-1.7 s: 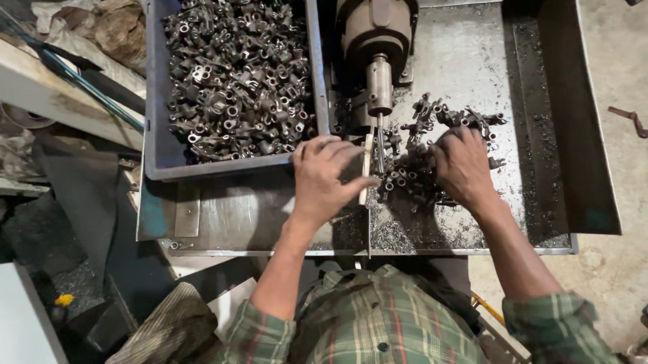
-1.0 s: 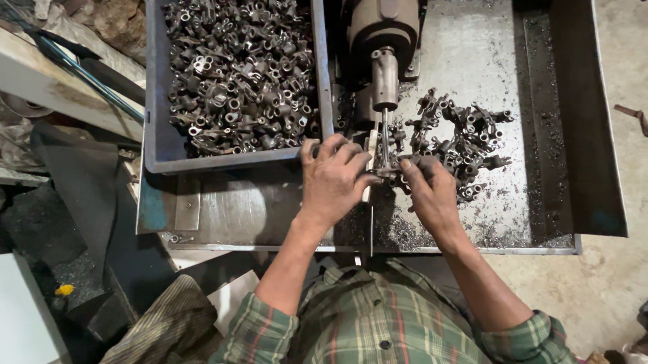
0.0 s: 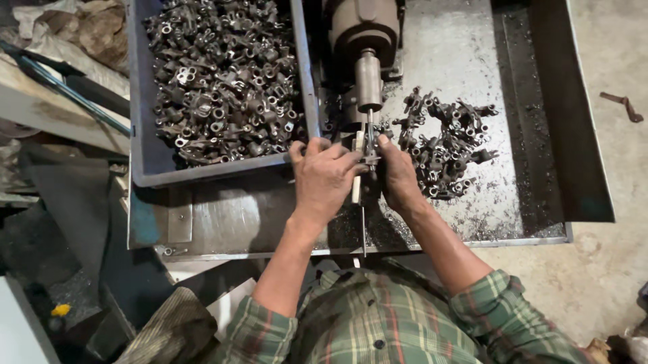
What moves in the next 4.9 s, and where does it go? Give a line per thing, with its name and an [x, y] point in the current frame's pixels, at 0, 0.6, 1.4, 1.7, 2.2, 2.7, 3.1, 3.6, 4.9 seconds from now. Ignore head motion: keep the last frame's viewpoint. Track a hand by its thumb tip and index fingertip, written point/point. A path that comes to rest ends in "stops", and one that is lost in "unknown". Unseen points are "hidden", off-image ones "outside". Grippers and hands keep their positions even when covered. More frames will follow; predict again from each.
small metal rocker arm: [372, 162] [369, 183] hidden hidden hidden hidden hidden hidden hidden
small metal rocker arm: hidden hidden hidden [376, 182] [373, 174] [372, 162] [373, 157] [375, 167] hidden
left hand: [362, 168]/[361, 155] [361, 184]/[357, 176] [369, 180]/[353, 151] [372, 198]/[356, 160] [365, 182]/[358, 156] [361, 167]/[356, 143] [365, 165]/[362, 154] [367, 175]/[364, 166] [373, 199]/[363, 156]
right hand: [386, 135]/[367, 148] [383, 161]/[369, 185] [428, 144]/[436, 138] [399, 183]/[394, 172] [391, 172]/[391, 167] [393, 162]/[392, 156] [392, 157]/[392, 150] [394, 165]/[395, 157] [399, 182]/[395, 171]

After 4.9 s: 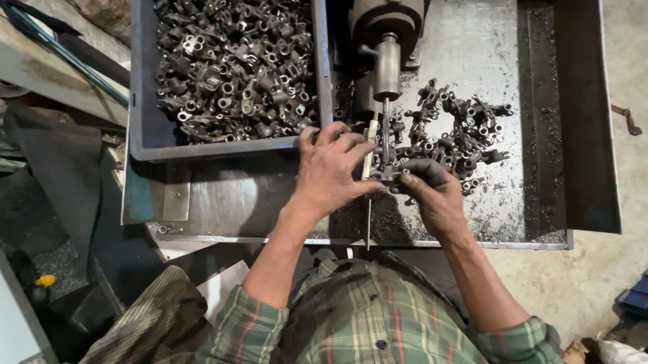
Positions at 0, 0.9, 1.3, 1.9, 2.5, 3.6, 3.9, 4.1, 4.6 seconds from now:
small metal rocker arm: [388, 177] [383, 163] [383, 153] [383, 152] [308, 120] hidden hidden hidden hidden
left hand: [381, 191]/[374, 146] [372, 166]/[370, 140] [375, 159]/[374, 138] [373, 157]/[376, 148] [289, 114]/[298, 104] [376, 181]/[371, 152] [379, 179]/[376, 150] [379, 179]/[376, 143] [373, 173]/[373, 157]
right hand: [407, 176]/[403, 164] [401, 156]/[397, 156] [399, 137]/[383, 153] [400, 138]/[382, 148] [431, 173]/[451, 154] [395, 173]/[397, 162] [394, 170]/[395, 158] [392, 172]/[392, 158] [397, 177]/[405, 164]

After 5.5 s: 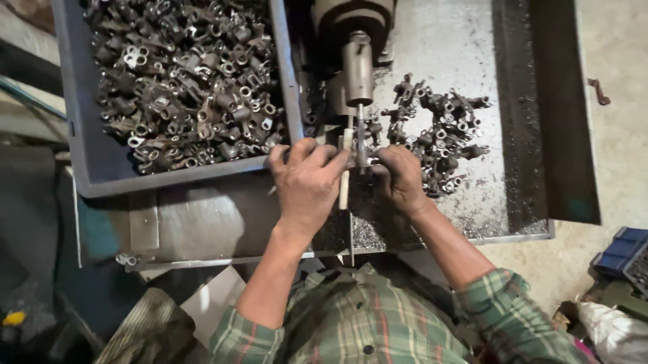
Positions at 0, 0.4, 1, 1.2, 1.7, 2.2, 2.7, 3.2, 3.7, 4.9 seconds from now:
small metal rocker arm: hidden hidden hidden [411, 165] [364, 172] [362, 166] [361, 159] [361, 156] [355, 177] hidden
left hand: [342, 167]/[346, 153] [348, 167]/[348, 153] [301, 145]/[297, 128] [356, 184]/[345, 158] [352, 180]/[350, 173] [347, 170]/[349, 163] [342, 166]/[348, 158] [346, 161]/[349, 153] [345, 180]/[346, 176] [357, 204]/[340, 158]
right hand: [371, 166]/[376, 155] [371, 161]/[372, 148] [453, 142]/[462, 133] [424, 165]/[422, 149] [378, 174]/[372, 160] [375, 163]/[376, 148] [366, 155]/[371, 147] [365, 148]/[368, 137] [365, 175]/[365, 165] [381, 189]/[378, 177]

